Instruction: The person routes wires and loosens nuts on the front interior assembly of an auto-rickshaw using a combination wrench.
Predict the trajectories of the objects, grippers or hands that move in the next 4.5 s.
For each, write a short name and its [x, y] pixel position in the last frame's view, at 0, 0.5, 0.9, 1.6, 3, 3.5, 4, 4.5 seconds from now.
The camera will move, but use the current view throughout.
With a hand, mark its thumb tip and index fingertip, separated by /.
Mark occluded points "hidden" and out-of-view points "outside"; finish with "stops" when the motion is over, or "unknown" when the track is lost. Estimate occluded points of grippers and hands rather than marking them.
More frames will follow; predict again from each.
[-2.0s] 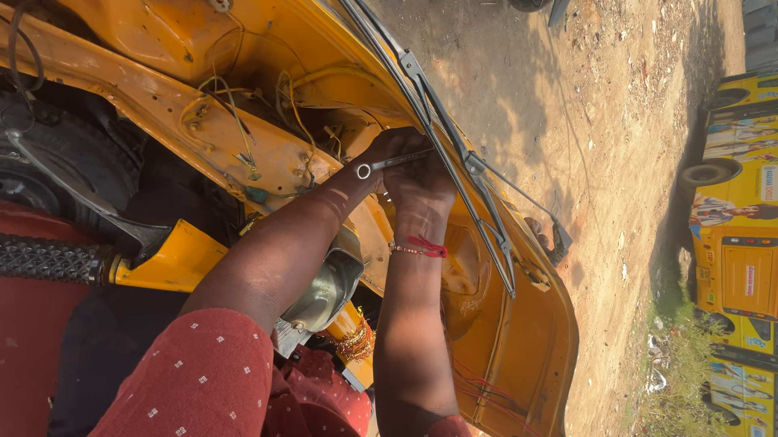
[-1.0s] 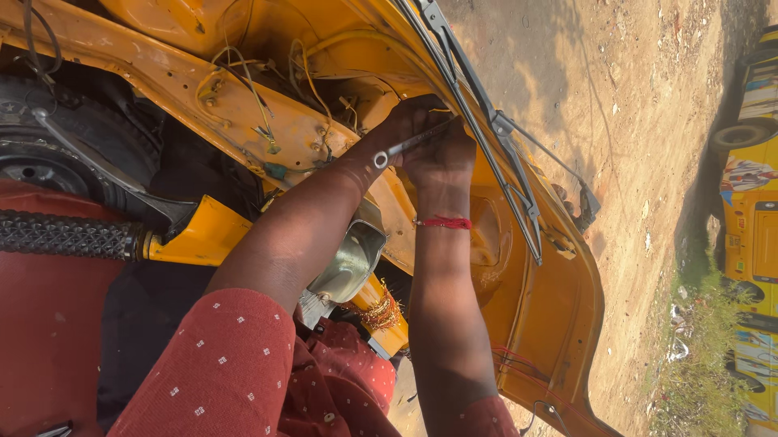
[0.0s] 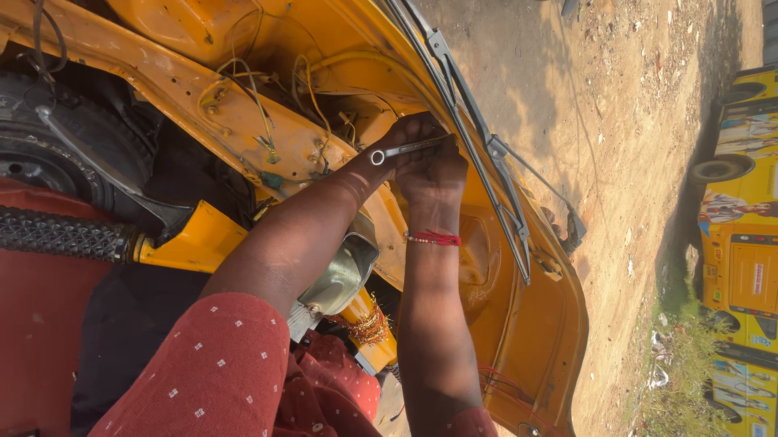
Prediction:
long steel ring spanner: [412, 147] [472, 191] [414, 155] [451, 196] hidden [437, 200] [450, 199] [471, 173]
small silver open-ended wrench: [415, 158] [415, 162] [416, 161] [418, 159] [413, 159] [427, 165] [414, 160] [413, 176]
left hand: [437, 118]/[452, 120] [455, 135]/[456, 136] [437, 131]/[447, 133] [453, 133]/[453, 138] [451, 133]/[451, 131] [448, 135]/[453, 133] [453, 134]/[451, 134] [454, 130]/[448, 140]
right hand: [453, 130]/[437, 134] [480, 178]/[467, 191] [457, 139]/[433, 136] [469, 170]/[452, 185] [479, 174]/[461, 188] [464, 168]/[446, 179] [464, 170]/[447, 175] [464, 166]/[467, 161]

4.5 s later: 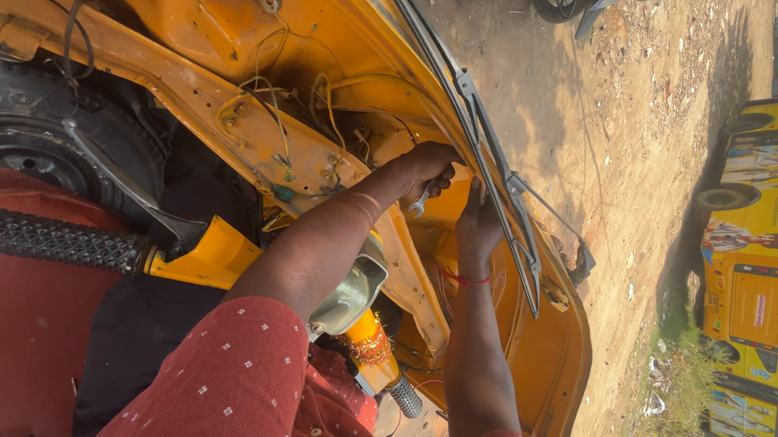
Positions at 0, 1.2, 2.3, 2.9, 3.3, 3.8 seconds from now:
right hand: [475, 189]/[479, 184] [478, 172]/[477, 170] [483, 172]/[484, 172] [477, 177]/[482, 171] [480, 173]/[486, 164] [482, 170]/[485, 167]

